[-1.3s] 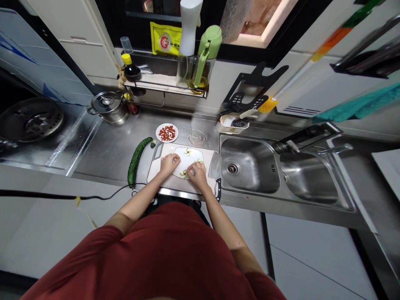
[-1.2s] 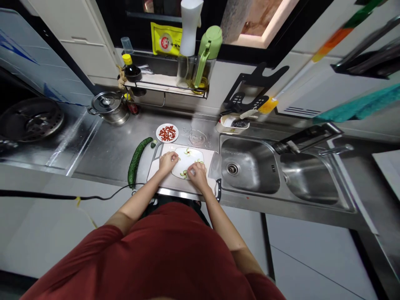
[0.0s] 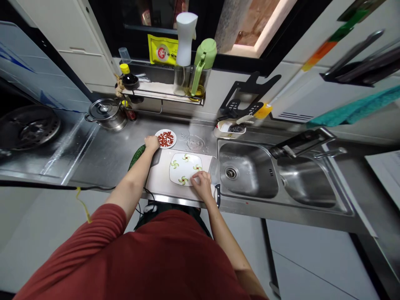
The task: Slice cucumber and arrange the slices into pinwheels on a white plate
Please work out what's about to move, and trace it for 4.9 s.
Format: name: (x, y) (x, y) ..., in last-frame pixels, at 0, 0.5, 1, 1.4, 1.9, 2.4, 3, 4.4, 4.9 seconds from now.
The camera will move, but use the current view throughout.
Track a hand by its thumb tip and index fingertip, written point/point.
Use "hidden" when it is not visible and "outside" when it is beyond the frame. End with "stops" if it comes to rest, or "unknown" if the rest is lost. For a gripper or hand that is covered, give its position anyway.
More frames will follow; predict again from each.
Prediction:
small red chili slice: hidden hidden hidden (178, 144) (181, 153) (181, 153) (180, 153) (179, 160) (177, 161)
right hand: (193, 178)/(193, 179) (192, 178)/(192, 178) (190, 175)/(189, 175) (189, 154)/(186, 153) (183, 154)/(181, 153) (184, 154)/(183, 155) (182, 154)/(181, 154) (180, 159)/(180, 160) (179, 161)/(178, 162)

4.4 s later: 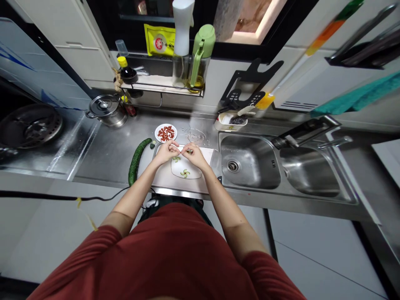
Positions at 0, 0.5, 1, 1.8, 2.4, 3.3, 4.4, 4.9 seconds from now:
left hand: (179, 154)/(178, 147) (176, 153)/(175, 148) (172, 158)/(171, 155) stops

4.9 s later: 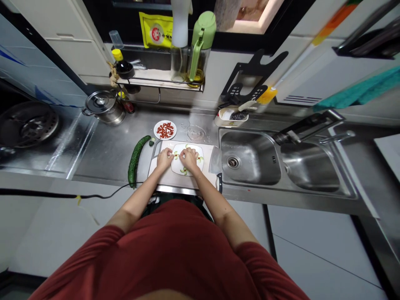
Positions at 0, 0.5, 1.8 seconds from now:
left hand: (173, 156)/(172, 152) (173, 162)/(171, 159) (178, 166)/(176, 159)
right hand: (181, 155)/(182, 156) (192, 158)/(193, 158) (212, 165)/(213, 161)

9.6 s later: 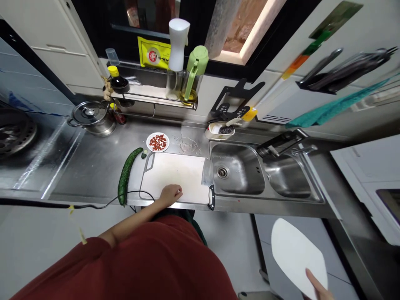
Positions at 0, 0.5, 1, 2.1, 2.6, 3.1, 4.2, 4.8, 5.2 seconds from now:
empty white plate: hidden (248, 189) (204, 159) (186, 143) stops
small cucumber piece: (144, 155) (144, 155) (144, 155) (144, 155) (144, 155) (144, 155) (144, 155) (144, 155) (157, 158)
left hand: (182, 193)/(181, 192) (183, 187)/(182, 188) (191, 162)/(190, 162) (179, 153)/(177, 149) (177, 154)/(175, 148) (176, 153)/(172, 145) (156, 156)/(154, 152) (145, 157)/(142, 153) (156, 161)/(154, 157)

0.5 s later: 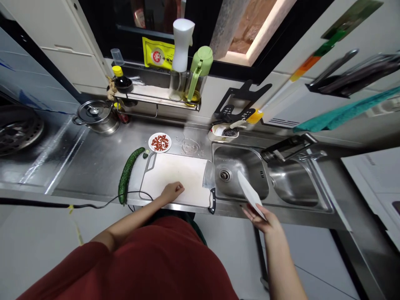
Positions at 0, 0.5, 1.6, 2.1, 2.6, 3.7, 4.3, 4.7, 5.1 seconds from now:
empty white plate: (251, 194) (206, 162) (189, 145) stops
small cucumber piece: (145, 155) (145, 155) (145, 155) (145, 155) (145, 155) (145, 155) (145, 155) (158, 159) (171, 172)
left hand: (184, 189)/(183, 190) (192, 164)/(192, 164) (181, 155)/(179, 150) (179, 155)/(177, 149) (178, 155)/(174, 146) (157, 157)/(156, 152) (146, 157)/(144, 153) (157, 162)/(156, 157) (170, 176)/(170, 171)
right hand: (255, 208)/(256, 202) (215, 168)/(216, 167) (195, 153)/(199, 149) (195, 153)/(201, 149) (195, 153)/(201, 150) (208, 169)/(209, 165) (208, 184)/(215, 180) stops

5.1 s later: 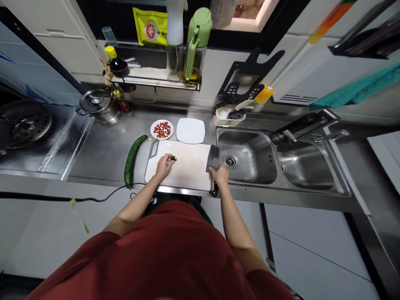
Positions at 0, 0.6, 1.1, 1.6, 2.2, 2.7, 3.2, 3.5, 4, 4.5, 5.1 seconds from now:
black-handled cleaver: (213, 165) (206, 159) (184, 161) (179, 161) (178, 161) (178, 159) (178, 158) (178, 158) (176, 156) stops
right hand: (211, 168)/(218, 165) (207, 163)/(208, 161) (190, 169)/(189, 168) (188, 172)/(185, 170) (186, 173)/(183, 171) (185, 171)/(183, 170) (184, 169)/(182, 168) (183, 168)/(181, 168) stops

